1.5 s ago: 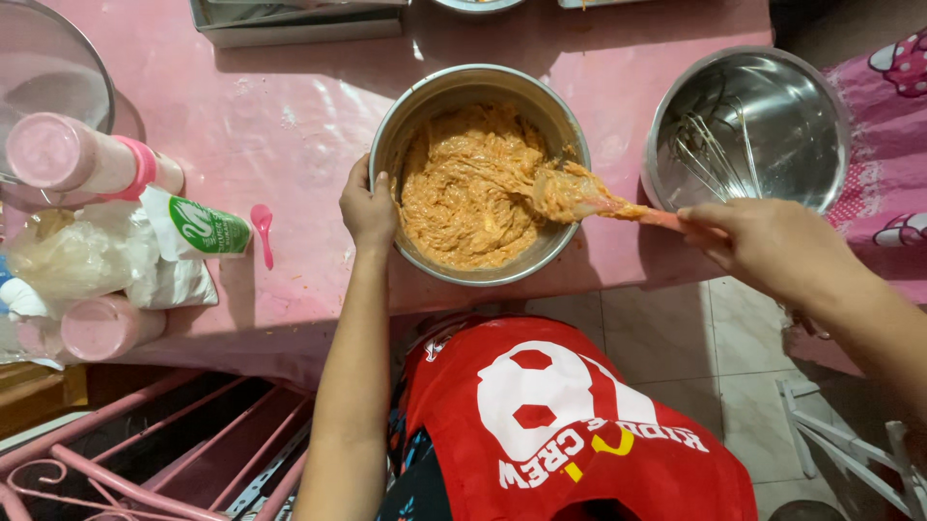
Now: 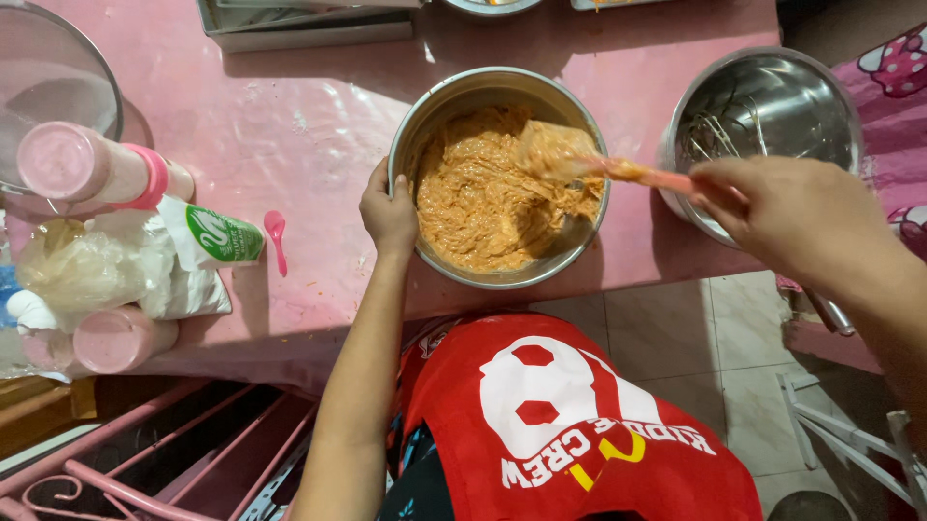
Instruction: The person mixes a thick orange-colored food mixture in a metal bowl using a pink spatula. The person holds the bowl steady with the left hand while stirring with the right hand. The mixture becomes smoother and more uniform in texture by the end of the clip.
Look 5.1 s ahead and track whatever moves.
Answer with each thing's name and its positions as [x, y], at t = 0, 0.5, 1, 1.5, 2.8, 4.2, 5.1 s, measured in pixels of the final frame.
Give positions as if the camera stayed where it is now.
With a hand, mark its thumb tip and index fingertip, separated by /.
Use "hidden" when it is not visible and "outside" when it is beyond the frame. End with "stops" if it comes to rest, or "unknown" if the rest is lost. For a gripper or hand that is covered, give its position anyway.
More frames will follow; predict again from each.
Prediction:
pink spatula: [626, 171] [628, 190] [674, 217] [708, 182] [686, 199] [701, 200] [642, 249]
right hand: [700, 198]/[704, 193] [687, 215]/[685, 204] [747, 233]/[756, 236] [797, 206]/[839, 238] [764, 225]/[758, 204] [766, 229]/[772, 258] [709, 272]/[700, 277]

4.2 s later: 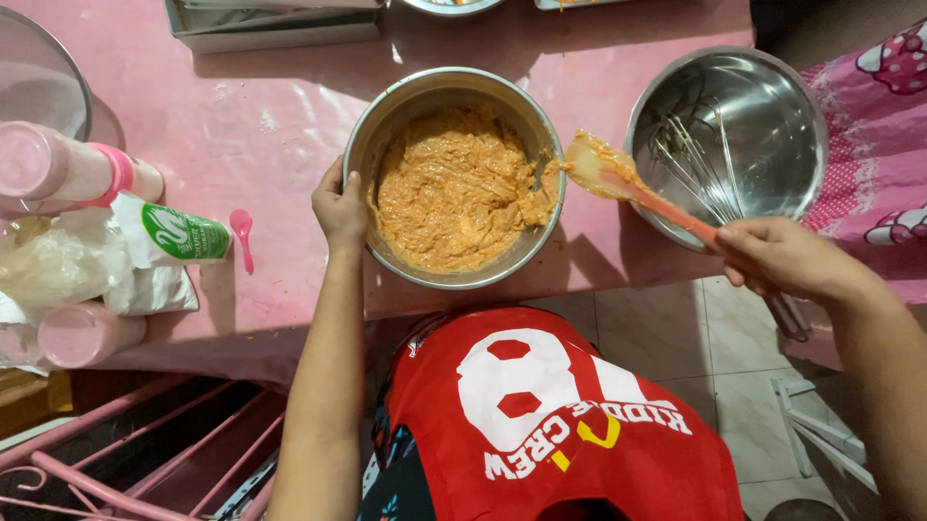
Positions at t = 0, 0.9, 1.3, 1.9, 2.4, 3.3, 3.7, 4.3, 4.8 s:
pink spatula: [655, 203] [589, 251] [555, 128] [467, 244] [448, 259] [533, 133] [510, 260] [486, 189] [557, 196]
right hand: [718, 233]/[724, 262] [651, 275]/[647, 281] [635, 147]/[617, 137] [512, 244]/[529, 250] [500, 246]/[447, 249] [575, 119]/[588, 136] [547, 256]/[576, 281] [537, 195]/[521, 224] [613, 221]/[610, 251]

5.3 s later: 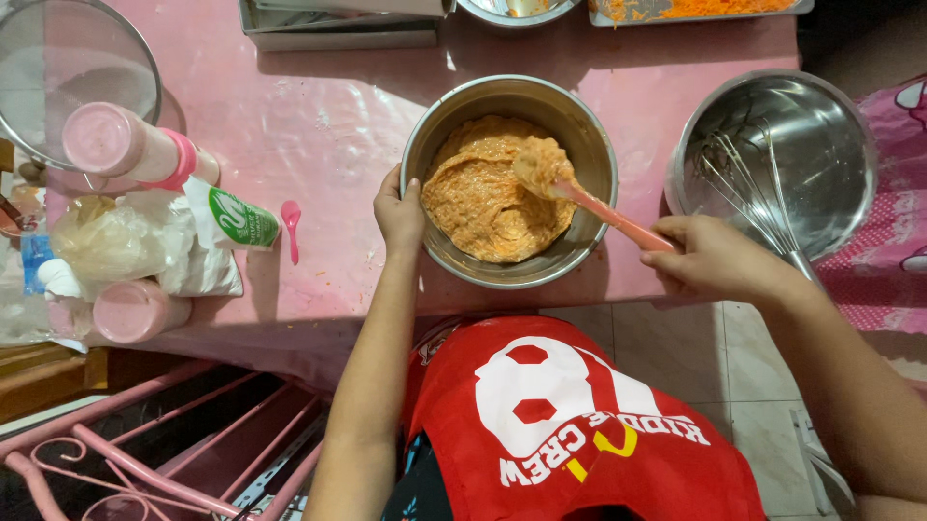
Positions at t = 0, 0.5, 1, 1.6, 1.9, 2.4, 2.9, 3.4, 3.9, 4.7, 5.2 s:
pink spatula: [600, 208] [562, 219] [577, 211] [557, 219] [552, 246] [542, 204] [544, 206] [548, 206] [552, 209] [539, 201] [527, 199]
left hand: [414, 181]/[411, 160] [413, 179]/[407, 158] [410, 183]/[409, 162] [411, 180]/[405, 160] [412, 180]/[405, 160] [411, 179]/[405, 158] [412, 180]/[404, 159] [410, 182]/[402, 162] [407, 184]/[397, 166] [445, 186]/[415, 140] [454, 187]/[411, 137]
right hand: [644, 259]/[650, 268] [612, 271]/[607, 258] [629, 243]/[633, 259] [600, 270]/[592, 241] [620, 285]/[615, 268] [589, 241]/[584, 220] [594, 232]/[609, 234] [602, 243]/[596, 232] [609, 254]/[594, 235] [586, 239]/[579, 205] [552, 251]/[557, 200]

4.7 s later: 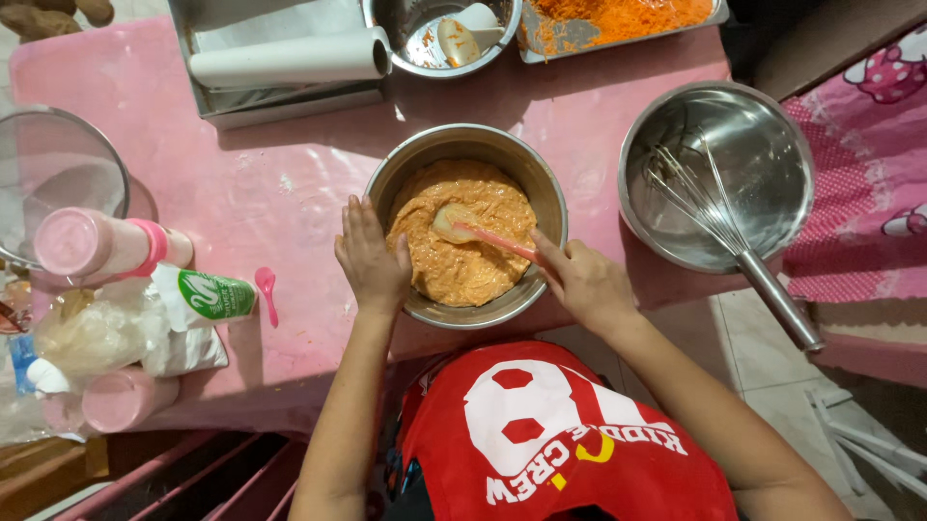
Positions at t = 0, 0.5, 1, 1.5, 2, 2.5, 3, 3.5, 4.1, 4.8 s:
pink spatula: [492, 239] [480, 239] [480, 239] [480, 239] [480, 239] [480, 239] [480, 239] [487, 237] [542, 180] [506, 258]
left hand: [404, 235]/[367, 198] [413, 234]/[365, 195] [412, 234]/[365, 196] [410, 233]/[366, 198] [409, 231]/[368, 197] [408, 234]/[369, 197] [404, 236]/[370, 198] [376, 243]/[353, 210] stops
right hand: [542, 269]/[530, 238] [512, 286]/[507, 238] [506, 303]/[502, 251] [508, 299]/[504, 243] [608, 191]/[536, 195] [604, 197]/[533, 201] [575, 217]/[531, 218] [540, 255]/[547, 255] [617, 200]/[625, 210] [534, 263]/[549, 267]

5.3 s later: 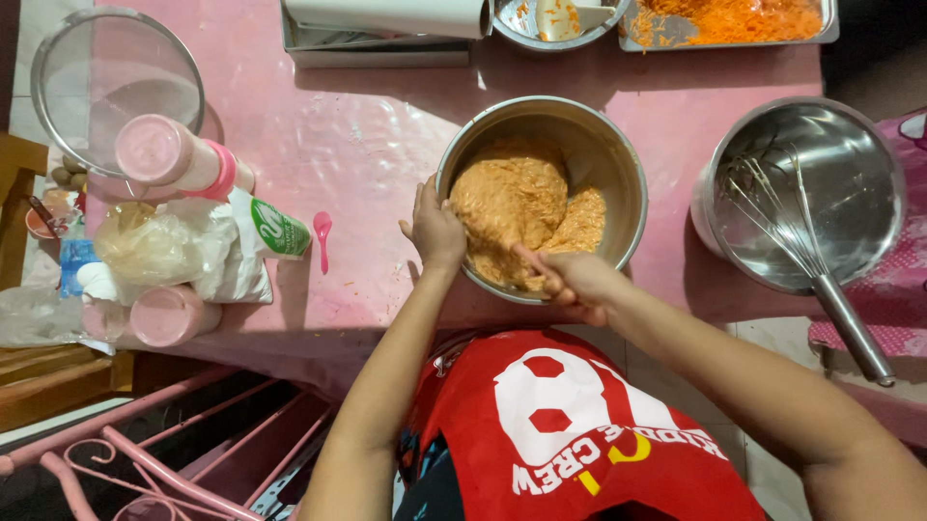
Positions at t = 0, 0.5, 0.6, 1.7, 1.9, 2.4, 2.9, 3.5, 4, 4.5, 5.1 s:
pink spatula: [524, 253] [623, 203] [631, 201] [569, 156] [559, 195] [548, 265] [598, 203] [627, 174] [544, 153] [564, 233] [619, 179]
right hand: [540, 250]/[531, 273] [671, 221]/[655, 241] [687, 223]/[667, 247] [605, 153]/[616, 155] [574, 198]/[586, 195] [558, 271]/[575, 294] [631, 224]/[615, 246] [681, 219]/[685, 204] [579, 152]/[588, 159] [593, 243]/[602, 240] [665, 172]/[680, 192]

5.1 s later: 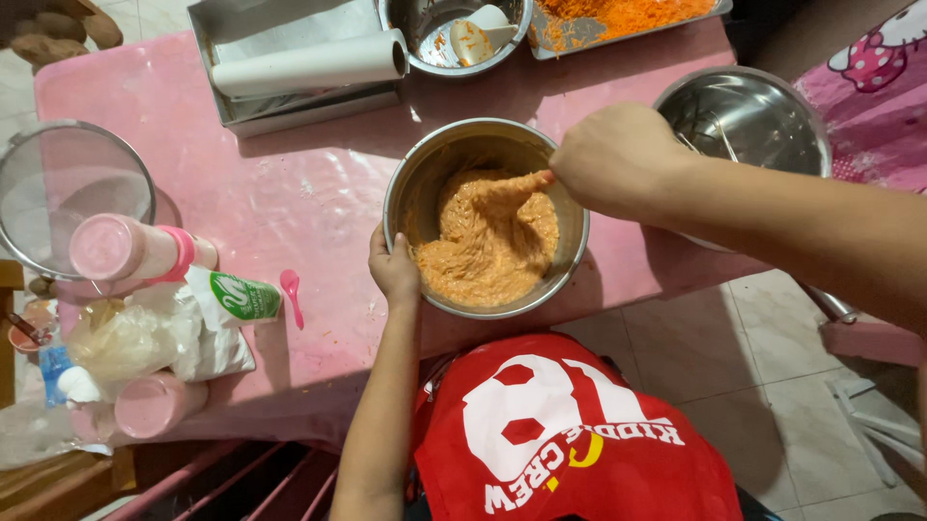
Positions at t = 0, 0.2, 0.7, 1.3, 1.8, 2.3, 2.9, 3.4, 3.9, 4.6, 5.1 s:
pink spatula: [536, 181] [530, 184] [530, 263] [498, 221] [560, 195] [553, 193] [546, 196] [557, 238] [495, 267] [552, 204] [553, 213]
right hand: [579, 165]/[598, 180] [572, 171]/[581, 183] [541, 276]/[565, 276] [515, 221]/[508, 238] [619, 210]/[618, 235] [618, 217]/[636, 214] [579, 191]/[592, 204] [572, 235]/[589, 241] [487, 267]/[512, 285] [588, 211]/[588, 233] [602, 221]/[616, 229]

